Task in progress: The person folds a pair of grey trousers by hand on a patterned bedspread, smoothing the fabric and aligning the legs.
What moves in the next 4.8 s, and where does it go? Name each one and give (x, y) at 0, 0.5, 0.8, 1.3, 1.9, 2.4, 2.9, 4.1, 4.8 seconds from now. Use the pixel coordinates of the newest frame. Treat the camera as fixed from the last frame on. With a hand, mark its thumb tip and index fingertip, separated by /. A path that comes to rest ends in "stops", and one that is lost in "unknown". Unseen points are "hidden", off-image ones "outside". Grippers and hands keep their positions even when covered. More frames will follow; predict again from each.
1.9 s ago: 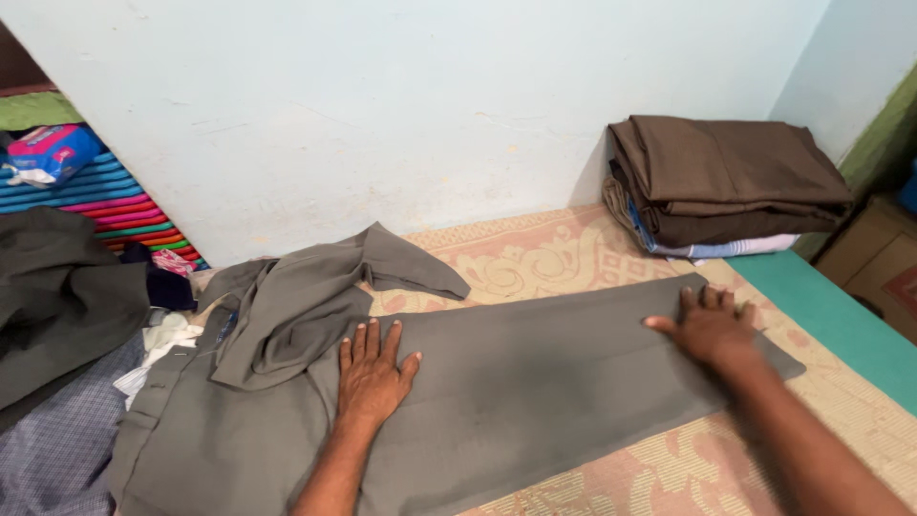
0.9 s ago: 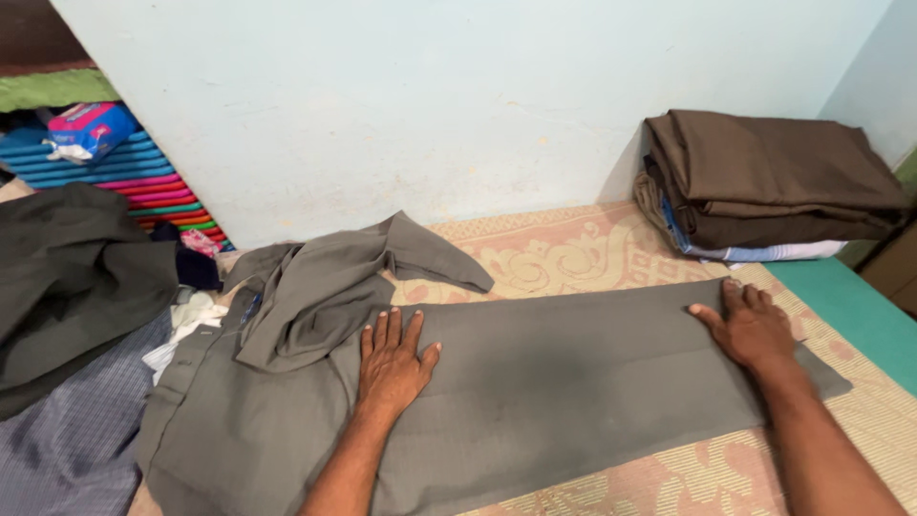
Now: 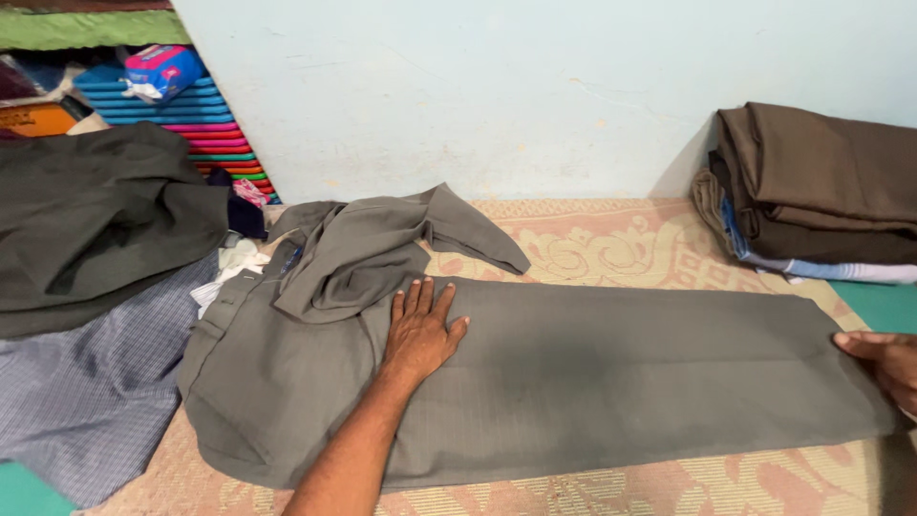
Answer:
left hand: (464, 321)/(447, 285) (546, 389)/(544, 343) (566, 440)/(568, 370) (496, 396)/(467, 317) (657, 388)/(631, 333) (453, 353)/(419, 319) (576, 340)/(554, 299) (475, 318)/(451, 286) (474, 317)/(451, 285)
right hand: (836, 340)/(822, 356) (816, 342)/(827, 345) (816, 343)/(828, 341) (812, 345)/(828, 341) (803, 325)/(822, 331) (797, 312)/(830, 311) (685, 357)/(688, 302) (552, 472)/(534, 380) (716, 356)/(754, 311)

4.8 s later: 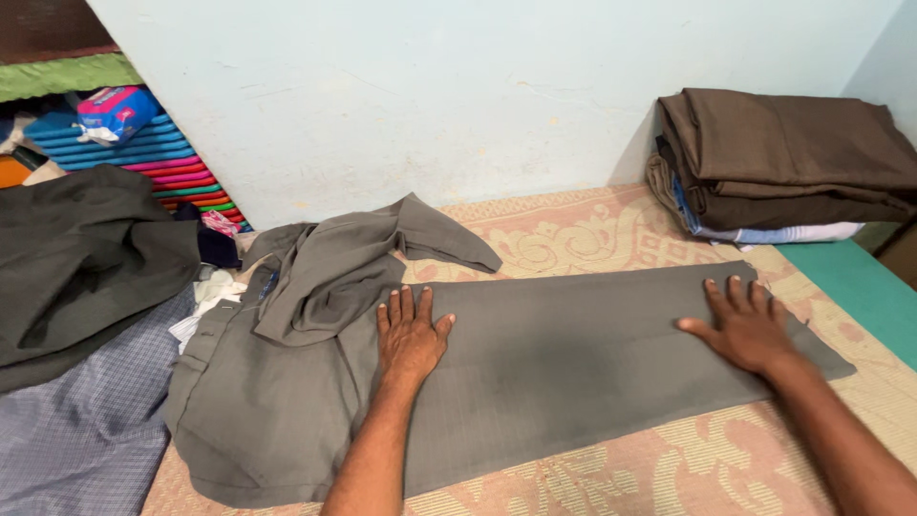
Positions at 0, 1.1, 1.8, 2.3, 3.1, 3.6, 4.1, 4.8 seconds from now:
grey trousers: (456, 368) (456, 368) (455, 370) (429, 375) (408, 372) (421, 379) (385, 373) (401, 366)
left hand: (449, 317)/(423, 289) (450, 317)/(424, 288) (451, 316)/(425, 289) (452, 317)/(425, 289) (679, 512)/(647, 433) (708, 499)/(685, 469) (477, 361)/(461, 341) (513, 357)/(490, 317)
right hand: (675, 326)/(704, 280) (611, 376)/(626, 309) (767, 313)/(788, 310) (603, 304)/(611, 284) (604, 313)/(613, 308) (610, 319)/(619, 303) (577, 320)/(556, 297) (574, 322)/(591, 325)

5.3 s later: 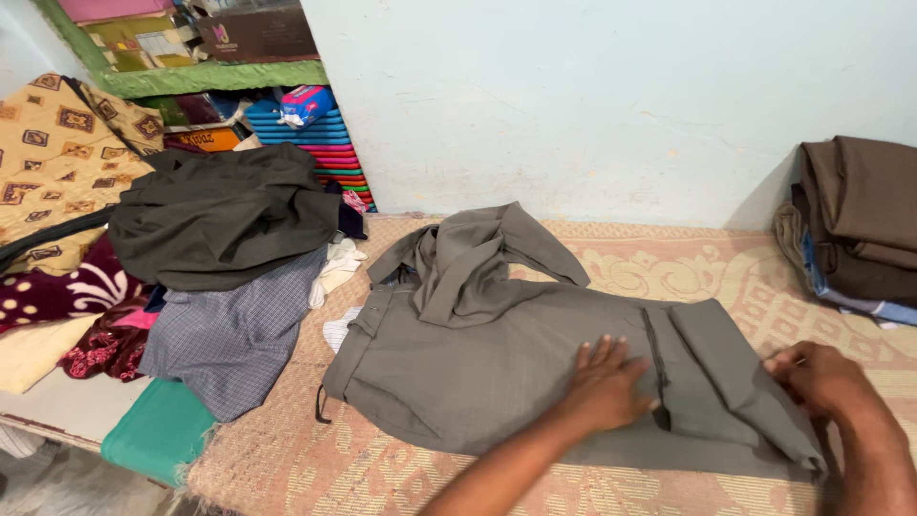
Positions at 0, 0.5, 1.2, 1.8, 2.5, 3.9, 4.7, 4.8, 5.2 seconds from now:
grey trousers: (545, 361) (547, 366) (541, 366) (532, 363) (523, 366) (518, 359) (538, 367) stops
left hand: (646, 404)/(636, 359) (358, 371)/(342, 366) (331, 403)/(317, 393) (463, 235)/(441, 214) (471, 348)/(456, 315) (565, 327)/(551, 294) (567, 327)/(553, 295) (566, 328)/(553, 294) (577, 358)/(567, 317)
right hand: (773, 362)/(784, 367) (605, 396)/(621, 341) (606, 423)/(615, 350) (551, 463)/(537, 395) (547, 462)/(530, 399) (644, 358)/(661, 330) (687, 352)/(719, 323) (629, 370)/(654, 320) (601, 389)/(614, 329)

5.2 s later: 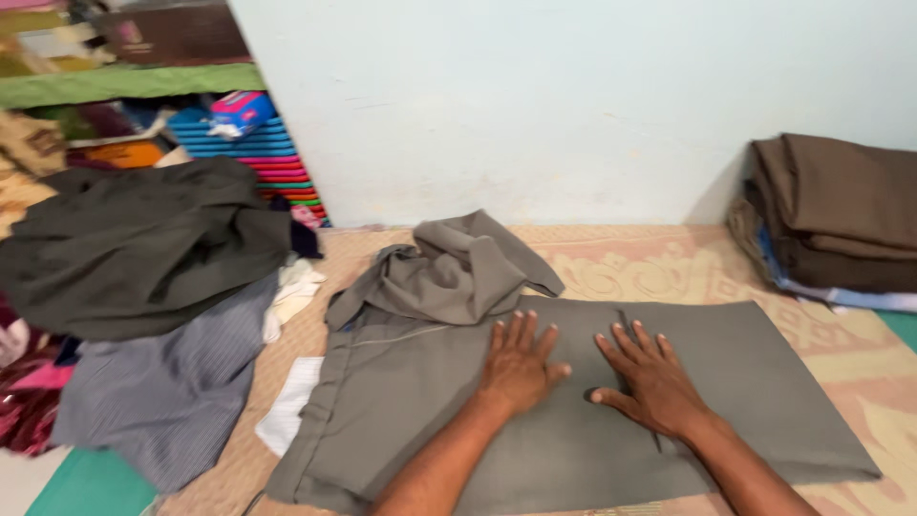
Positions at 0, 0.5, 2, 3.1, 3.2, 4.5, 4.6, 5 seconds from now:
grey trousers: (523, 387) (523, 387) (542, 398) (537, 398) (537, 395) (527, 382) stops
left hand: (565, 370)/(549, 326) (399, 365)/(378, 337) (363, 418)/(350, 405) (334, 353)/(325, 362) (347, 346)/(324, 338) (549, 370)/(541, 334) (546, 370)/(539, 336) (513, 368)/(512, 337)
right hand: (591, 399)/(598, 336) (591, 399)/(597, 338) (590, 401)/(598, 344) (590, 401)/(597, 344) (589, 401)/(596, 344) (551, 489)/(534, 403) (546, 486)/(530, 400) (554, 449)/(533, 397)

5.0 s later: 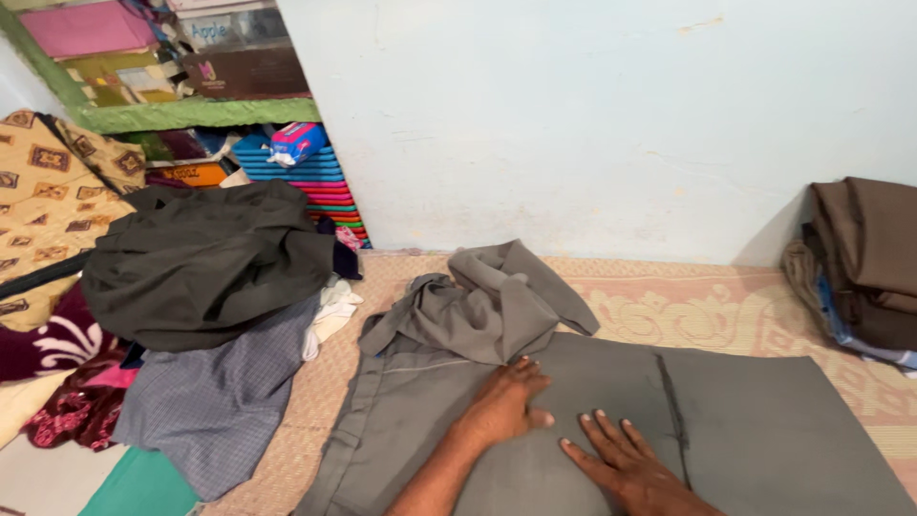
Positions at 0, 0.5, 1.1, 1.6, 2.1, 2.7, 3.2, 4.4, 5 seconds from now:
grey trousers: (559, 419) (545, 401) (531, 386) (528, 384) (546, 387) (552, 395) stops
left hand: (545, 408)/(545, 375) (399, 319)/(377, 296) (355, 312)/(366, 317) (382, 323)/(376, 316) (380, 316)/(391, 323) (406, 334)/(402, 329) (382, 321)/(394, 323) (391, 327)/(377, 310) (398, 363)/(398, 328)
right hand: (586, 500)/(565, 440) (549, 386)/(563, 340) (533, 277)/(544, 284) (500, 275)/(505, 279) (704, 307)/(717, 305) (549, 361)/(553, 326) (572, 341)/(571, 319) (594, 364)/(604, 349) (522, 386)/(517, 354)

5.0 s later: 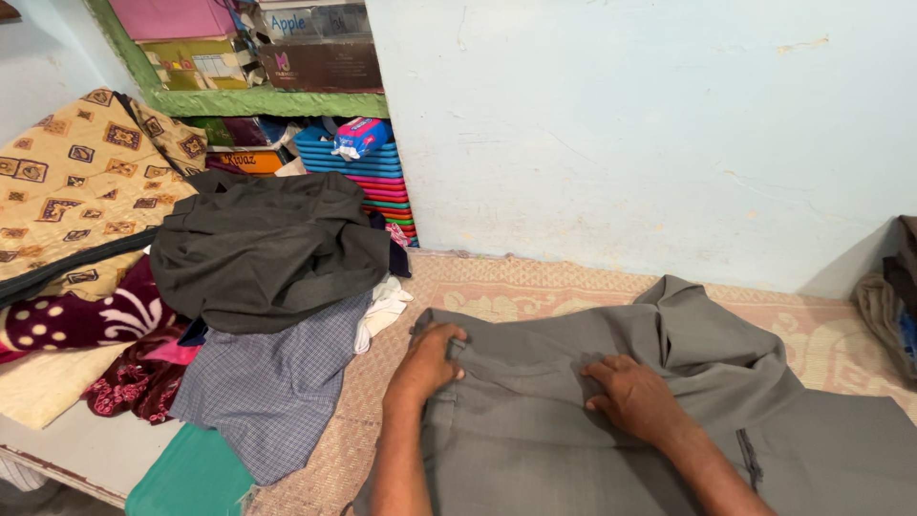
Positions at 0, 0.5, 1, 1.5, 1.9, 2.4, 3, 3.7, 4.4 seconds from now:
grey trousers: (619, 419) (626, 419) (625, 417) (641, 420) (637, 436) (651, 447) (641, 460) (578, 454) (559, 442)
left hand: (462, 368)/(463, 332) (442, 326)/(441, 311) (437, 314)/(437, 304) (424, 321)/(432, 320) (460, 384)/(448, 375) (422, 476)/(395, 415) (404, 436)/(378, 412) (578, 419)/(560, 391) (536, 366)/(533, 366)
right hand: (589, 403)/(584, 369) (601, 371)/(605, 358) (661, 328)/(668, 322) (677, 373)/(686, 366) (651, 485)/(659, 472) outside (759, 431)/(779, 434) (724, 502)/(727, 475) (691, 496)/(694, 449)

